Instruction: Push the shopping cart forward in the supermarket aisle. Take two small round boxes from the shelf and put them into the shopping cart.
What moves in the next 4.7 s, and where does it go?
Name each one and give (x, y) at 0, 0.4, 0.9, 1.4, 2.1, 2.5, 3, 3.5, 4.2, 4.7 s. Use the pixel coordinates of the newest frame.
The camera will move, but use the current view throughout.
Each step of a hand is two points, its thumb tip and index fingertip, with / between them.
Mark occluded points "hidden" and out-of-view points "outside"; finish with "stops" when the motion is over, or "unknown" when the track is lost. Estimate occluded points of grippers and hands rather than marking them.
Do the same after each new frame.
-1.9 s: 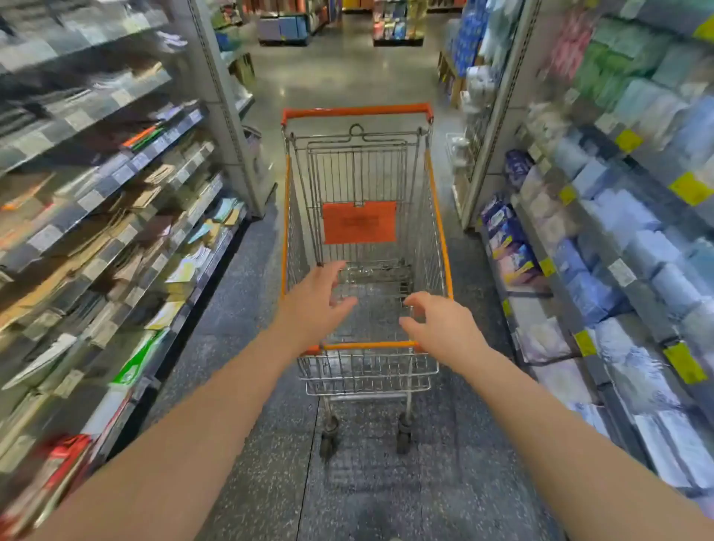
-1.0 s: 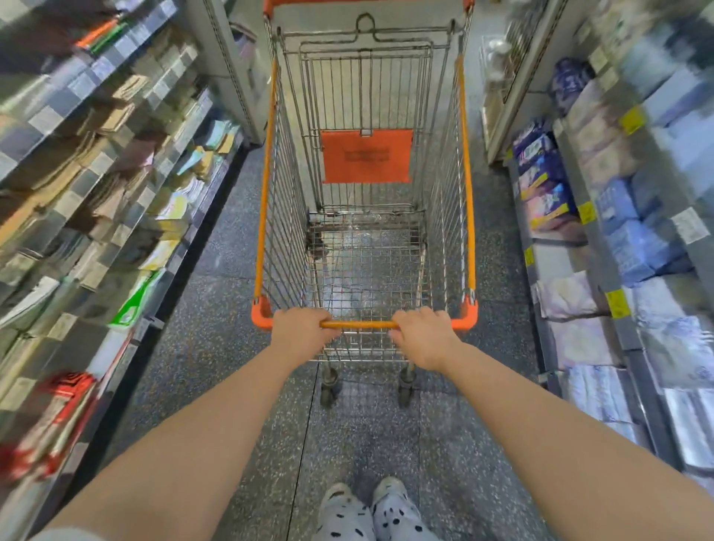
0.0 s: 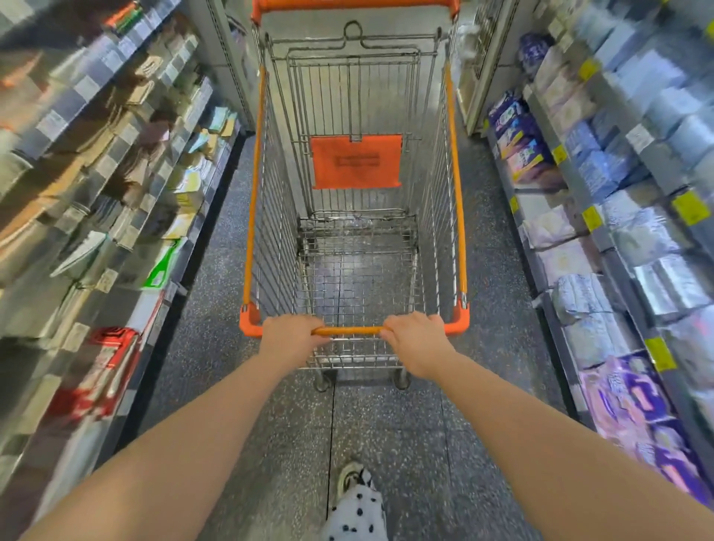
orange-trimmed wire shopping cart: (357, 212) (352, 298) (321, 451) outside outside outside outside hidden hidden hidden
left hand: (331, 328)/(324, 334) (324, 444)/(311, 449) outside outside outside outside outside unknown
right hand: (389, 331)/(388, 336) (396, 451)/(388, 443) outside outside outside outside outside unknown

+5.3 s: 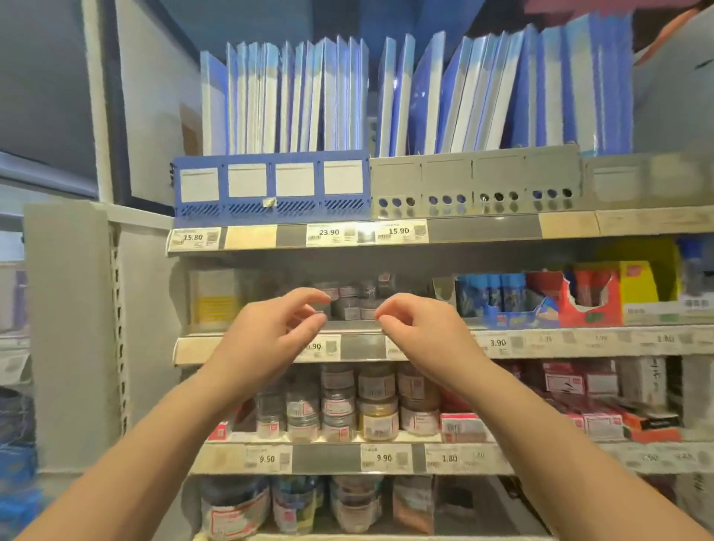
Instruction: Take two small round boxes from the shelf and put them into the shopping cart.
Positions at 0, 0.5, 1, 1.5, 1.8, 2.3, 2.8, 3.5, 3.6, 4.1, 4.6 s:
small round clear plastic boxes: hidden (319, 308) (311, 309) (315, 311) (319, 311) (315, 304) (313, 291) (358, 346) (361, 363) outside hidden
pair of small round clear boxes with red-white labels: hidden (328, 288) (321, 290) (330, 292) (332, 294) (339, 289) (350, 282) (407, 336) (414, 354) outside hidden
left hand: (328, 312)/(334, 299) (325, 293)/(315, 261) (322, 317)/(318, 295) (324, 314)/(322, 301) (330, 311)/(319, 311) (327, 314)/(322, 294) (326, 305)/(311, 272) (377, 367)/(366, 316) (382, 386)/(372, 327) outside/(554, 498) unknown
right hand: (382, 313)/(369, 314) (337, 297)/(335, 276) (315, 310)/(305, 277) (333, 312)/(312, 279) (336, 313)/(313, 282) (334, 301)/(317, 266) (341, 294)/(333, 264) (393, 360)/(368, 296) (399, 381)/(372, 306) outside/(568, 524) unknown

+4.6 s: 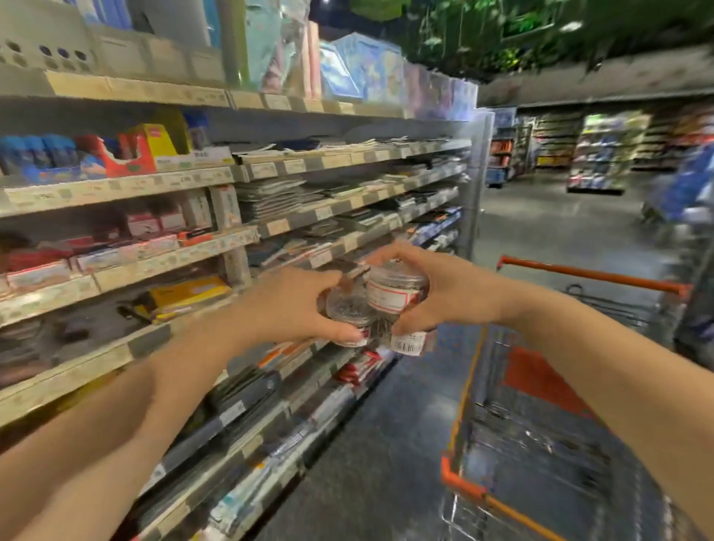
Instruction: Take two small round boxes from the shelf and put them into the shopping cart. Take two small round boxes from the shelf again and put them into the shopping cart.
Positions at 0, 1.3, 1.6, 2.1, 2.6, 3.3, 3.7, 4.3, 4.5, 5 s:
small round clear plastic boxes: (349, 316) (544, 434) (525, 497) (524, 500) (522, 501) (521, 505) (521, 505) (521, 505) hidden hidden
pair of small round clear boxes with red-white labels: (399, 305) (574, 440) (566, 492) (549, 503) (540, 512) (545, 523) (545, 523) (545, 523) hidden hidden
left hand: (373, 337)/(364, 281) (562, 443)/(542, 427) (536, 507)/(523, 483) (519, 509)/(514, 472) (525, 518)/(512, 482) (528, 494)/(522, 472) (530, 420)/(523, 414) (429, 331)/(422, 324) (350, 292)/(342, 295) (109, 173)/(108, 183)
right hand: (391, 328)/(366, 264) (563, 441)/(574, 422) (556, 493)/(570, 480) (545, 511)/(552, 491) (537, 519)/(544, 496) (549, 510)/(544, 485) (557, 441)/(551, 434) (447, 333)/(439, 329) (363, 296)/(355, 291) (163, 198)/(154, 200)

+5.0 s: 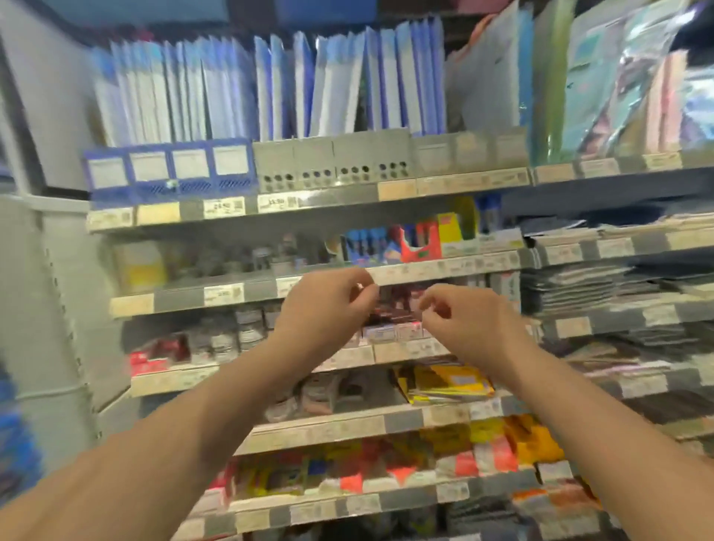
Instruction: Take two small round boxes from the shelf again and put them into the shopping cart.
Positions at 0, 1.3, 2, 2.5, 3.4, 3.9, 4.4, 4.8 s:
small round clear plastic box: hidden (276, 262) (260, 270) (258, 271) (237, 271) (230, 250) (327, 335) (602, 411)
round clear box of metal paper clips: hidden (286, 240) (289, 245) (291, 254) (279, 254) (261, 243) (366, 341) (697, 439)
left hand: (377, 280)/(376, 286) (277, 268)/(278, 238) (265, 269)/(269, 258) (267, 273)/(266, 258) (247, 276)/(240, 259) (244, 255)/(230, 233) (343, 355)/(334, 310) (652, 451)/(609, 378)
right hand: (422, 304)/(414, 304) (283, 253)/(283, 226) (283, 250)/(294, 247) (281, 261)/(284, 240) (269, 259)/(277, 238) (248, 247)/(266, 223) (342, 349)/(363, 305) (653, 451)/(689, 377)

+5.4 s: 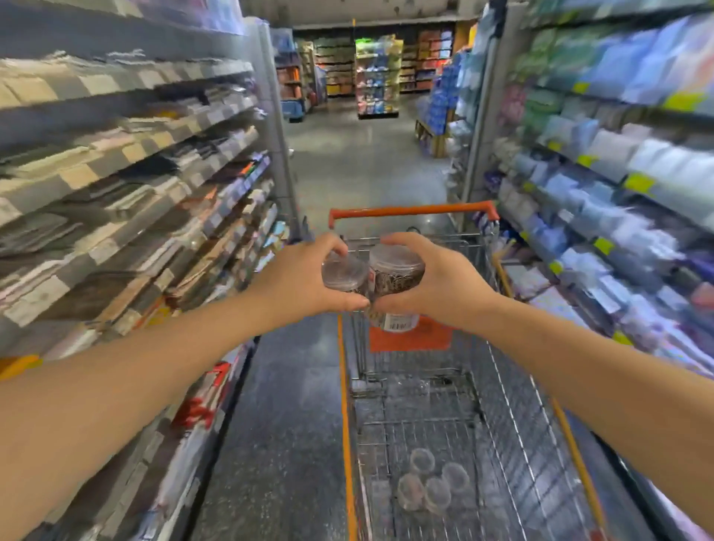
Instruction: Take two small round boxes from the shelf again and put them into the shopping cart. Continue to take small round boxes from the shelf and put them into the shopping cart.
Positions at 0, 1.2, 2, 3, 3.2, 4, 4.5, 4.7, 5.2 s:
small round clear plastic box: (346, 279) (425, 489) (423, 483) stops
round clear box of metal paper clips: (396, 286) (463, 497) (455, 486) stops
left hand: (368, 299)/(349, 254) (437, 502)/(416, 474) (440, 474)/(421, 441) (247, 363)/(261, 331) outside/(4, 352) unknown
right hand: (372, 301)/(377, 234) (450, 506)/(462, 478) (443, 470)/(453, 434) (268, 346)/(260, 343) outside unknown

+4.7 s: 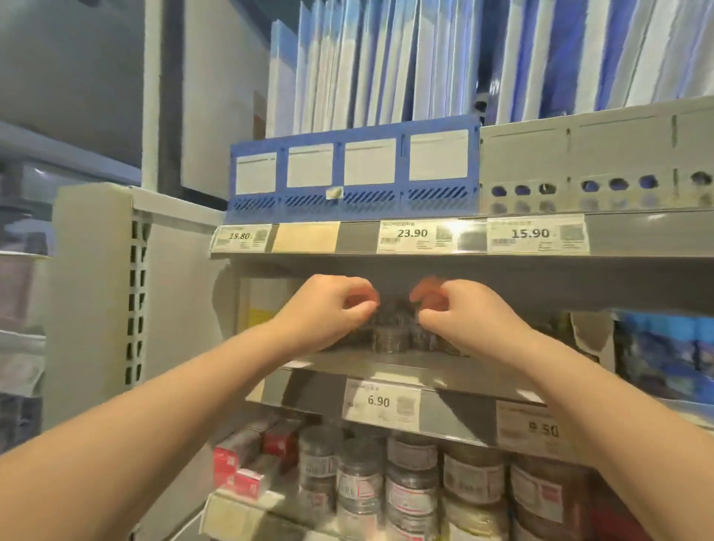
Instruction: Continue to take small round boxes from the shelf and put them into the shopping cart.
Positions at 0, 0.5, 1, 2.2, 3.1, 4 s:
round clear box of colored paper clips: hidden (362, 313) (359, 325) (397, 315) hidden hidden
small round clear box with red-white label: hidden (382, 315) (385, 329) (444, 338) hidden hidden
left hand: (372, 301)/(379, 302) (372, 333)/(374, 286) (365, 340)/(369, 300) (411, 329)/(404, 282) unknown
right hand: (420, 313)/(410, 313) (372, 338)/(360, 300) (376, 349)/(363, 307) (424, 358)/(409, 291) unknown

